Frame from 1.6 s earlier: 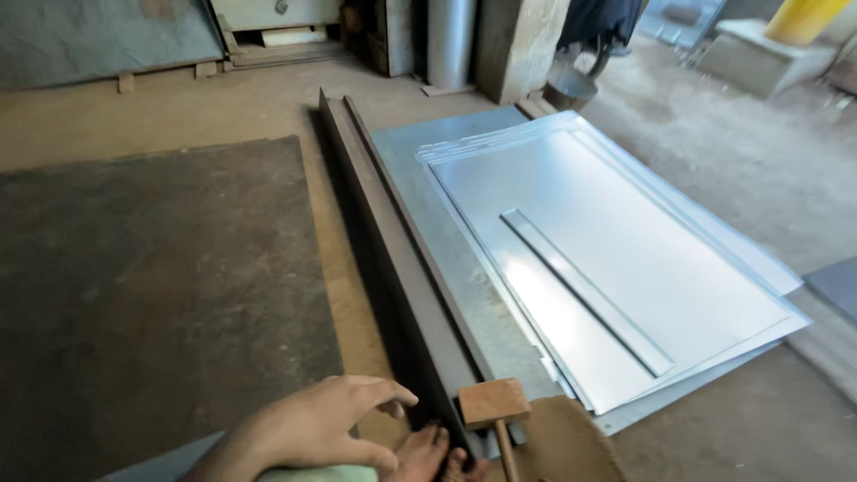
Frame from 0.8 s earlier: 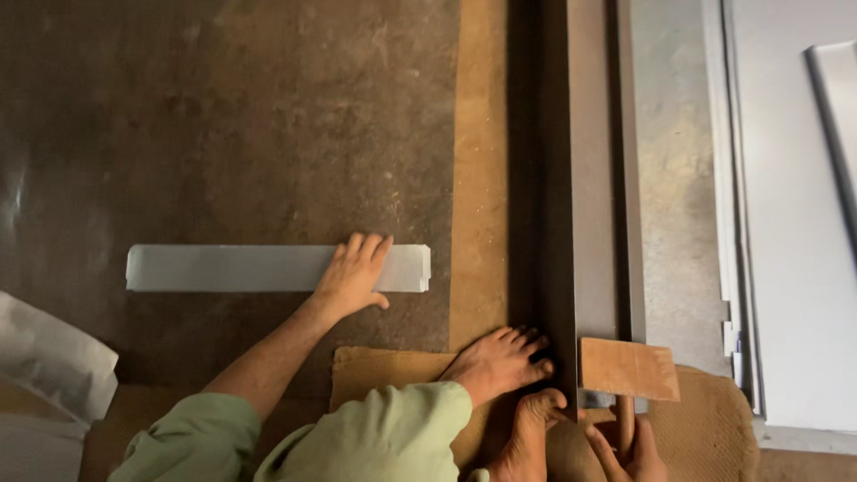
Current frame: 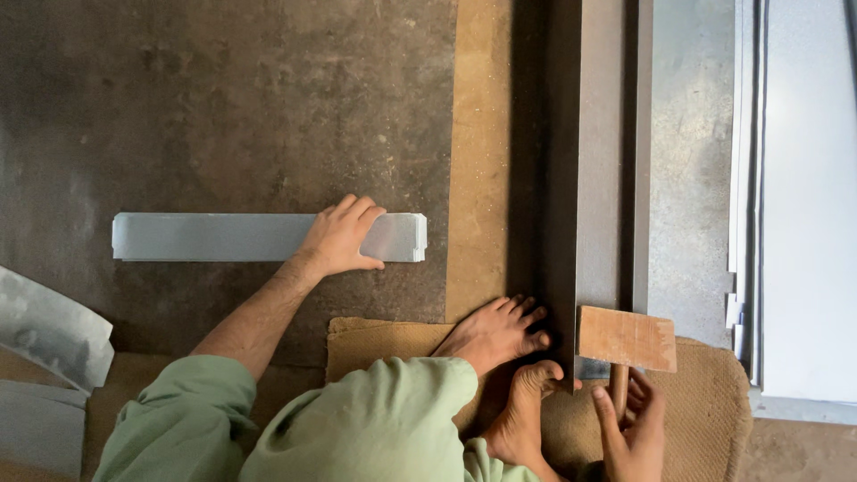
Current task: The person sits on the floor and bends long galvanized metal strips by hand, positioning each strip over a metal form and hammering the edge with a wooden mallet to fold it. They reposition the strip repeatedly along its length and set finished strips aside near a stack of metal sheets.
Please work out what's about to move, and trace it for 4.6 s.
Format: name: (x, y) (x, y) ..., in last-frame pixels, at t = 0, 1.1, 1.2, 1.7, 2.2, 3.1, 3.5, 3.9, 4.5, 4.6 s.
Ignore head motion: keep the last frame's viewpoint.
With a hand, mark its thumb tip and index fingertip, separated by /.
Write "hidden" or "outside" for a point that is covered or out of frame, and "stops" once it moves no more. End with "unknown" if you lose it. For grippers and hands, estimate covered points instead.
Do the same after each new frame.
wooden mallet: (624, 353) (631, 343) (631, 343) (631, 343) (631, 343) (637, 344) (641, 323) (730, 309) (786, 324) (665, 279)
long galvanized metal strip: (270, 237) (317, 216) (327, 208) (320, 189) (373, 216) (394, 248) (400, 248) (406, 242) (422, 244) (423, 246)
left hand: (378, 268)/(380, 209) (401, 285)/(402, 221) (407, 285)/(410, 222) (396, 276)/(396, 211) (470, 288)/(477, 223) (577, 243)/(578, 232) stops
right hand: (597, 392)/(632, 375) (463, 264)/(441, 251) (454, 261)/(431, 251) (447, 250)/(449, 232) (517, 264)/(523, 248) (608, 436)/(616, 438) (609, 409)/(619, 420) (665, 408)/(656, 406) (684, 382)/(659, 394) (642, 371)/(631, 392)

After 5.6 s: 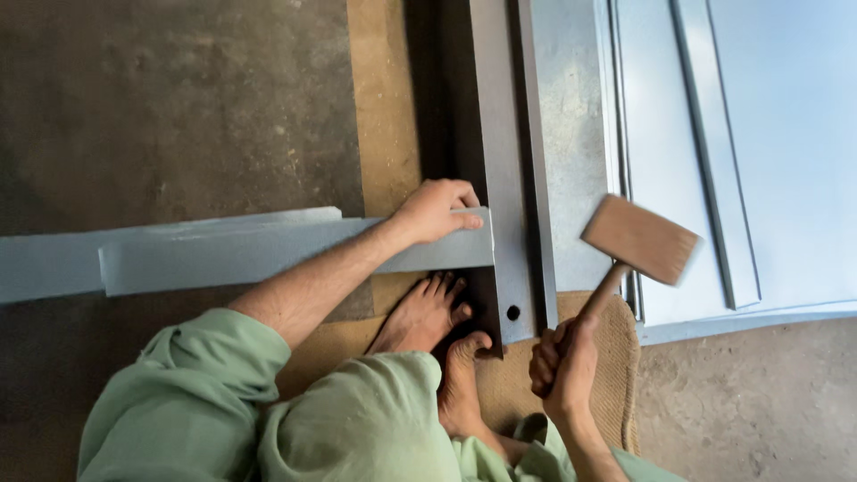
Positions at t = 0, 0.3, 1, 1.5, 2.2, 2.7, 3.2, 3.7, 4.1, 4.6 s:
wooden mallet: (629, 257) (556, 294) (538, 322) (538, 322) (538, 322) (544, 309) (554, 295) (576, 297) (596, 278) (555, 264)
long galvanized metal strip: (297, 250) (305, 246) (430, 175) (334, 253) (297, 266) (295, 264) (294, 264) (294, 262) (294, 259) (294, 253)
left hand: (479, 223)/(473, 210) (481, 205)/(474, 179) (188, 205)/(174, 191) (147, 290)/(121, 277) (478, 292)/(477, 220) (488, 287)/(481, 219) (482, 279)/(481, 216) (487, 286)/(479, 215) (483, 283)/(479, 216) (483, 274)/(479, 205)
right hand: (595, 320)/(563, 344) (537, 371)/(532, 397) (683, 296)/(648, 274) (524, 231)/(524, 225) (557, 335)/(567, 324) (527, 391)/(536, 402) (546, 379)/(541, 390) (548, 363)/(557, 374) (567, 354)/(551, 368) (537, 334)/(533, 357)

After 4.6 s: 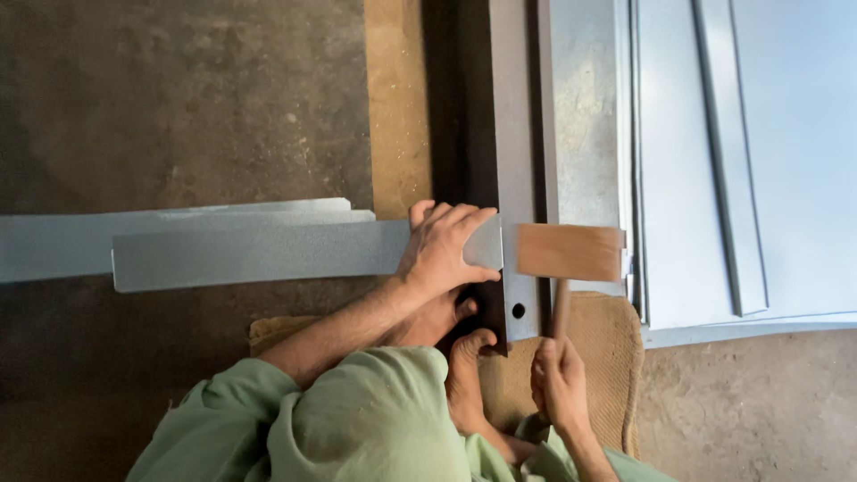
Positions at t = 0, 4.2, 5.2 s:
wooden mallet: (566, 269) hidden (595, 338)
long galvanized metal strip: (308, 250) (497, 110) (477, 65)
left hand: (494, 277)/(493, 208) (503, 182)/(454, 147) (495, 188)/(444, 139)
right hand: (546, 338)/(541, 360) (515, 239)/(522, 223) (516, 264)/(531, 236)

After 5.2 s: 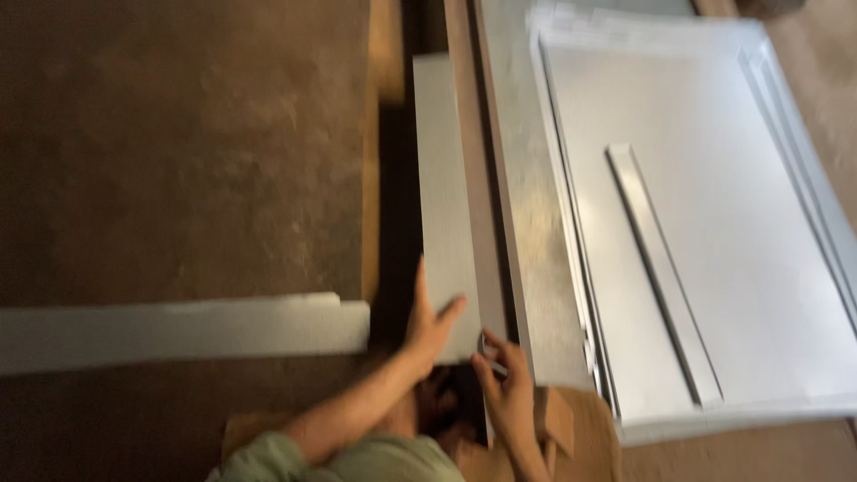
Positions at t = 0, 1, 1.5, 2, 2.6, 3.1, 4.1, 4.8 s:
wooden mallet: (554, 431) (578, 397) (623, 385) (614, 387) (562, 450) (555, 473) (517, 390) (574, 183)
long galvanized metal strip: (446, 208) (442, 237) (441, 240) (441, 228) (449, 241) (442, 282) (443, 260) (447, 265)
left hand: (462, 298)/(421, 259) (458, 301)/(415, 260) (456, 303)/(414, 261) (458, 301)/(416, 258) (461, 315)/(422, 267) (451, 376)/(418, 318) (474, 165)/(428, 118) (467, 171)/(436, 127)
right hand: (483, 363)/(494, 338) outside (551, 434)/(539, 452) (556, 446)/(539, 466) outside outside (510, 444)/(484, 452) (550, 288)/(539, 288)

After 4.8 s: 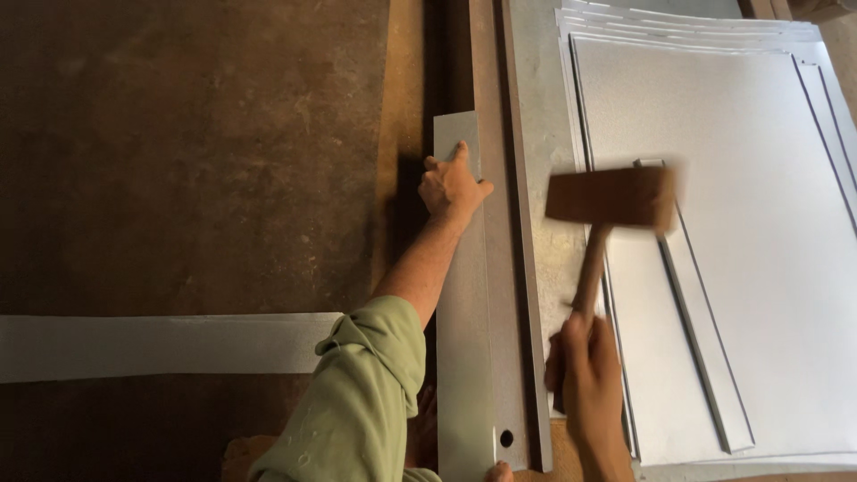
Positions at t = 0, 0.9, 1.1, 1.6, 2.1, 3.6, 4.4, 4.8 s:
wooden mallet: (605, 217) (515, 113) (595, 114) (618, 79) (554, 202) (608, 253) (575, 208) (551, 182)
left hand: (488, 190)/(457, 142) (491, 188)/(461, 139) (492, 187)/(465, 139) (492, 203)/(472, 140) (475, 211)/(468, 143) (481, 219)/(470, 155) (473, 217)/(464, 155) (476, 214)/(465, 153)
right hand: (575, 329)/(562, 325) (532, 170)/(527, 189) (541, 174)/(531, 205) (567, 181)/(560, 201) (555, 284)/(550, 298) (561, 299)/(541, 325) (536, 247)/(524, 282) (547, 225)/(532, 262)

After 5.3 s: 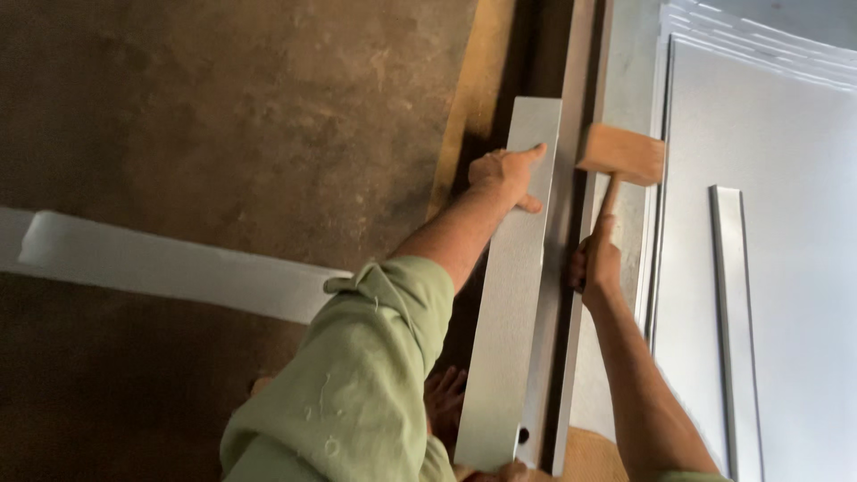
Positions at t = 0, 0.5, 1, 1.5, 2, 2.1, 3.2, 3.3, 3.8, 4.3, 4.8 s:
wooden mallet: (619, 169) (629, 154) (590, 275) (678, 376) (668, 399) (578, 340) (673, 365) (597, 326) (587, 281) (594, 256) (720, 323)
long galvanized metal strip: (516, 270) (518, 271) (514, 269) (512, 263) (512, 261) (511, 260) (512, 259) (512, 260) (513, 261) (518, 263) (521, 205)
left hand: (543, 198)/(540, 144) (542, 216)/(548, 139) (533, 262)/(537, 187) (521, 277)/(529, 206) (523, 290)/(526, 220) (524, 285)/(527, 216) (526, 286)/(524, 215) (528, 289)/(528, 214) (530, 287)/(528, 211) (530, 283)/(521, 216) (517, 316)/(517, 237)
right hand: (612, 217)/(591, 254) (617, 196)/(591, 234) (572, 342)/(573, 359) (591, 418)/(576, 433) (586, 440)/(568, 456) (581, 425)/(562, 439) (605, 392)/(574, 417) (599, 380)/(571, 406) (598, 342)/(570, 366) (586, 319)/(570, 349) (646, 403)/(623, 412)

